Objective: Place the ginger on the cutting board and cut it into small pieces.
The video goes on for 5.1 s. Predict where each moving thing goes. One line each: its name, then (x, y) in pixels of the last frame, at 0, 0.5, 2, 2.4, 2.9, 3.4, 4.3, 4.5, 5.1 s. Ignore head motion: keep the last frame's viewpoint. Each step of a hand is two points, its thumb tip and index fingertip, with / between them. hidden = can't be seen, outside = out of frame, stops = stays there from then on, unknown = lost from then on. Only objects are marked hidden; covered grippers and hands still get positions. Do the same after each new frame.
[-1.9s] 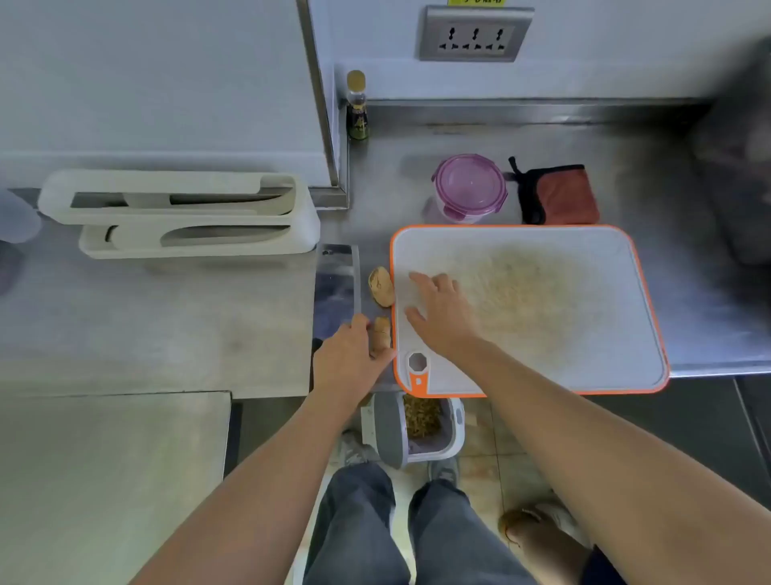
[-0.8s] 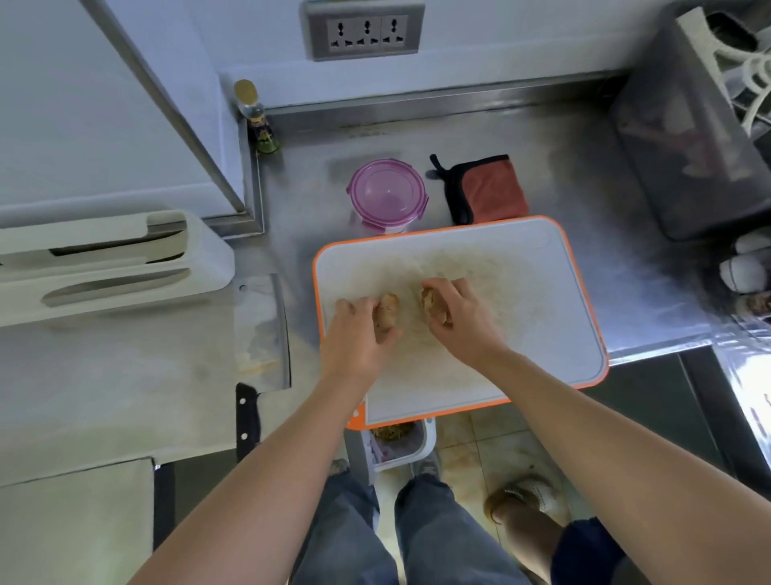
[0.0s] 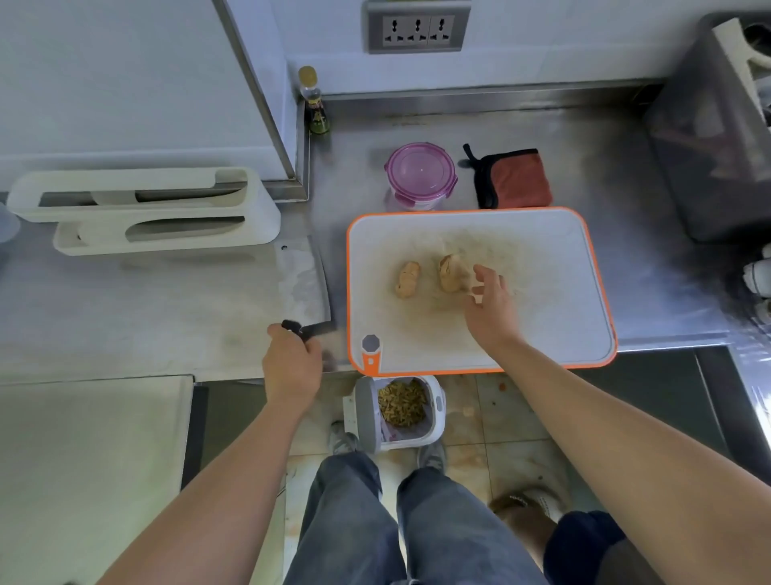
black-handled cleaver: (305, 292) (488, 255) (484, 241) (482, 237) (481, 241) (472, 249) (483, 250) (489, 258) (470, 250)
left hand: (303, 338)/(287, 334) (448, 327)/(450, 329) (451, 280)/(448, 266) (460, 283)/(458, 272) (468, 273)/(465, 274) (460, 288)/(465, 285) (463, 279)/(454, 280) (463, 278)/(458, 283) (455, 289)/(451, 287)
right hand: (469, 297)/(475, 267) (469, 268)/(443, 287) (493, 275)/(497, 271) (499, 271)/(503, 268) (500, 274)/(502, 271) (494, 286)/(493, 280) (493, 283)/(494, 278) (500, 292)/(505, 291) (479, 296)/(481, 295)

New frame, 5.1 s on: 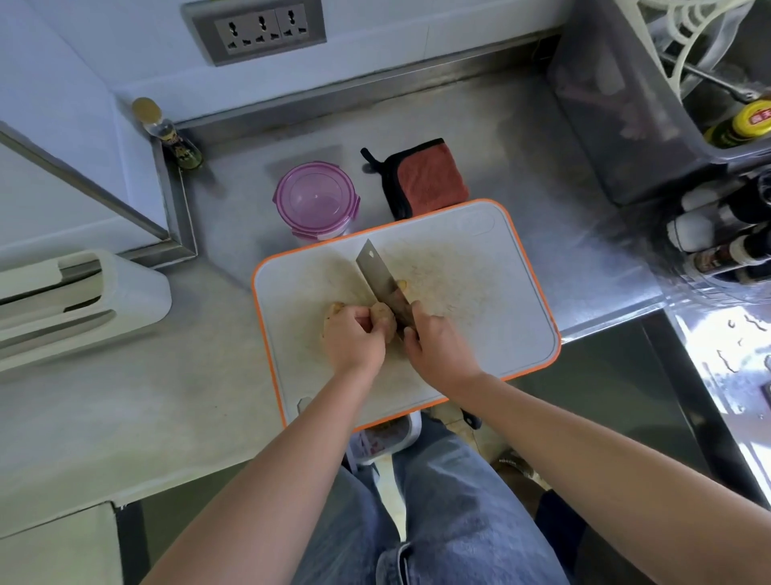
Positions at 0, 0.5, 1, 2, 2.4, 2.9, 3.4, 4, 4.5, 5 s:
knobby ginger piece: (382, 318) (378, 320) (382, 326) (380, 324) (379, 325) (381, 336) stops
black-handled cleaver: (387, 287) (407, 290) (394, 297) (387, 298) (385, 301) (394, 279) (393, 298) (389, 307) (375, 296) (370, 299)
left hand: (386, 320)/(382, 318) (383, 317)/(370, 331) (379, 320)/(371, 316) (378, 318)/(370, 315) (379, 320)/(370, 315) (389, 330)/(371, 341) (394, 331)/(379, 340) (391, 334)/(381, 342) (391, 335)/(382, 349) (390, 336)/(380, 349)
right hand: (411, 327)/(413, 324) (429, 319)/(433, 315) (425, 324)/(429, 315) (416, 329)/(417, 322) (416, 333)/(415, 326) (418, 311)/(422, 303) (425, 327)/(429, 321) (425, 331)/(425, 327) (408, 325)/(409, 318) (406, 326)/(403, 317)

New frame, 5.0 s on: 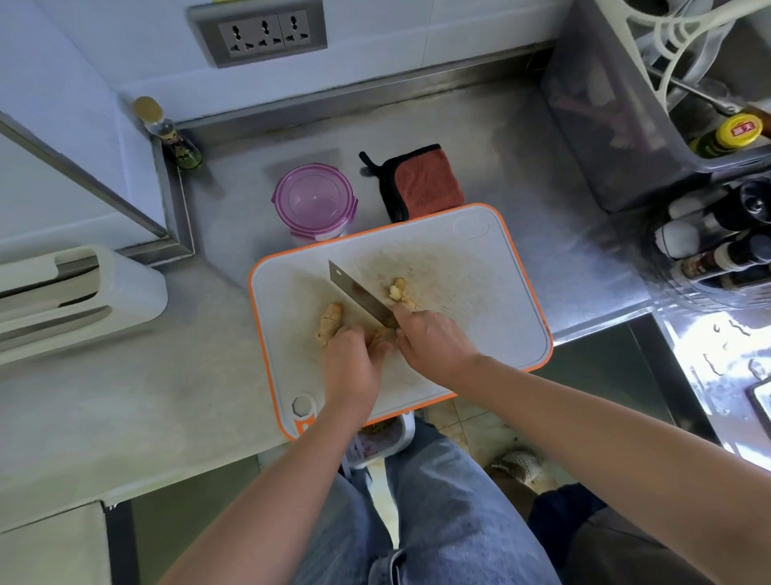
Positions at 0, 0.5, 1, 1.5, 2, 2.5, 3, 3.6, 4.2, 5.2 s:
black-handled cleaver: (366, 299) (384, 286) (389, 301) (382, 302) (374, 297) (390, 291) (391, 289) (381, 300) stops
left hand: (386, 336)/(376, 349) (388, 334)/(378, 344) (389, 334)/(379, 350) (389, 334)/(382, 349) (386, 337)/(380, 354) (367, 336)/(378, 344) (373, 333)/(376, 339) (381, 334)/(378, 346) (379, 333)/(374, 328) (382, 333)/(371, 327)
right hand: (401, 326)/(398, 317) (411, 319)/(412, 306) (416, 332)/(420, 329) (406, 337)/(407, 326) (402, 330)/(406, 321) (415, 321)/(411, 311) (411, 322)/(407, 308) (412, 327)/(414, 321) (408, 327)/(410, 323) (414, 325)/(416, 321)

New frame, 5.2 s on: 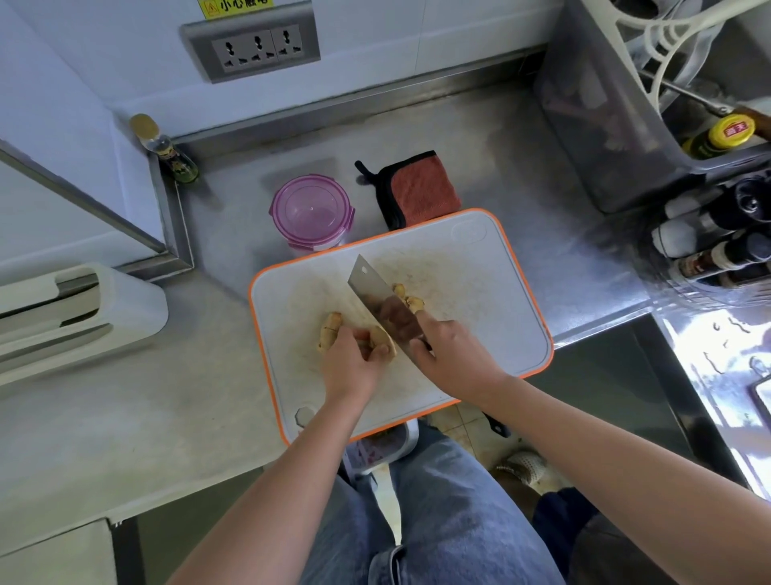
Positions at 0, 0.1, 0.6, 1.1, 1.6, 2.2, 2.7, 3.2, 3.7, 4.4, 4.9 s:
black-handled cleaver: (385, 306) (385, 307) (370, 307) (387, 291) (407, 297) (408, 305) (400, 321) (401, 308) (389, 309) (386, 313) (399, 284)
left hand: (382, 342)/(372, 336) (382, 342)/(372, 336) (381, 342)/(371, 336) (378, 344)/(374, 329) (378, 339)/(368, 325) (383, 338)/(374, 353) (371, 336)/(358, 319) (383, 328)/(372, 319) (386, 331)/(388, 331) stops
right hand: (414, 334)/(416, 329) (414, 334)/(418, 332) (401, 339)/(401, 328) (416, 321)/(417, 310) (430, 325)/(433, 321) (432, 333)/(434, 335) (432, 345)/(439, 348) (437, 333)/(441, 336) (424, 333)/(425, 334) (425, 339)/(418, 329) (425, 315)/(430, 315)

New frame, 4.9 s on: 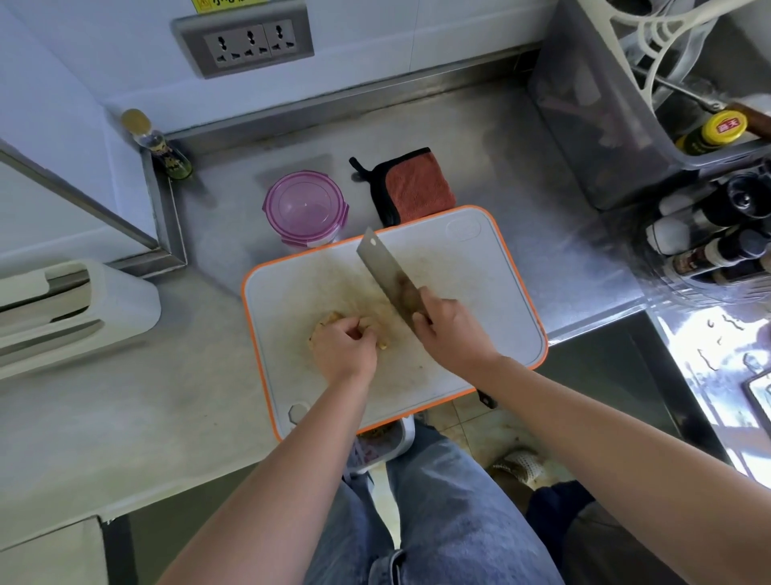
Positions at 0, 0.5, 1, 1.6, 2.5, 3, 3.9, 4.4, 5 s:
oblong ginger piece: (323, 326) (323, 326) (323, 326) (323, 326) (323, 326) (323, 326) (295, 299) stops
knobby ginger piece: (373, 333) (375, 334) (376, 334) (376, 333) (377, 331) (367, 331) (328, 328) (305, 339) (256, 356)
black-handled cleaver: (393, 281) (378, 306) (379, 299) (401, 276) (373, 296) (396, 277) (429, 268) (406, 289) (369, 314)
bunch of small ginger cuttings: (410, 300) (410, 300) (410, 300) (410, 300) (410, 300) (410, 300) (410, 300) (386, 315) (364, 337)
left hand: (373, 331)/(381, 330) (373, 329)/(377, 321) (373, 332)/(380, 334) (372, 329)/(379, 330) (374, 323)/(376, 327) (384, 325)/(362, 313) (331, 337)/(318, 322) (308, 353)/(299, 342) (254, 351)/(265, 370)
right hand: (419, 312)/(424, 312) (410, 333)/(412, 325) (410, 332)/(412, 327) (421, 316)/(422, 311) (404, 332)/(405, 328) (420, 312)/(424, 310) (447, 303)/(452, 304) (429, 322)/(436, 324) (404, 350)/(404, 347)

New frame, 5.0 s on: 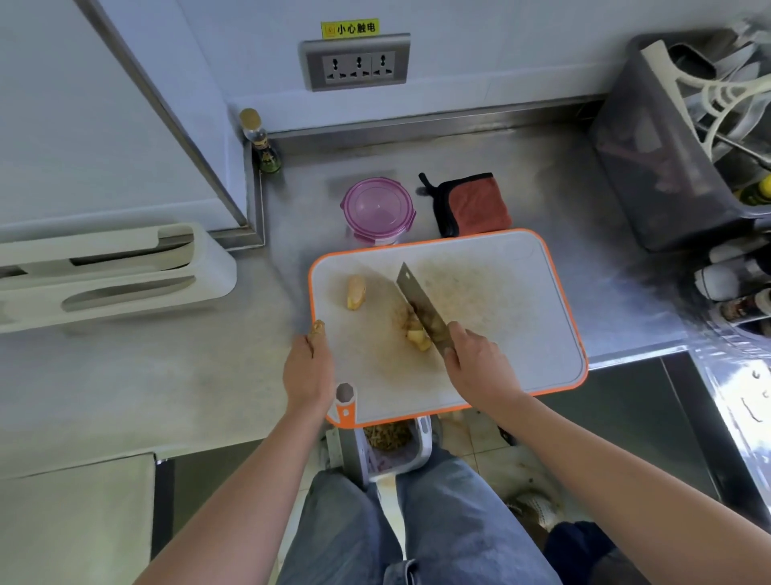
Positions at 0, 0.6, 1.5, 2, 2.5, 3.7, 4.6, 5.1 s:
oblong ginger piece: (355, 292) (355, 293) (427, 257) stops
knobby ginger piece: (317, 332) (337, 316) (432, 278) (319, 327) (267, 376) (255, 369) (384, 330) (386, 334)
black-handled cleaver: (424, 309) (437, 300) (496, 277) (450, 312) (345, 327) (354, 310) (405, 299) (402, 294)
bunch of small ginger cuttings: (416, 330) (410, 330) (410, 330) (410, 330) (345, 335) (290, 347) stops
left hand: (317, 326)/(321, 346) (351, 319)/(344, 307) (439, 279)/(432, 268) (330, 324)/(319, 336) (281, 380)/(269, 386) (263, 369)/(263, 374) (389, 336)/(378, 318) (392, 331)/(380, 330)
right hand: (453, 346)/(453, 344) (455, 340)/(458, 343) (511, 312)/(520, 318) (467, 359)/(468, 354) (354, 376)/(357, 359) (367, 357)/(367, 342) (438, 334)/(438, 337) (431, 321)/(428, 321)

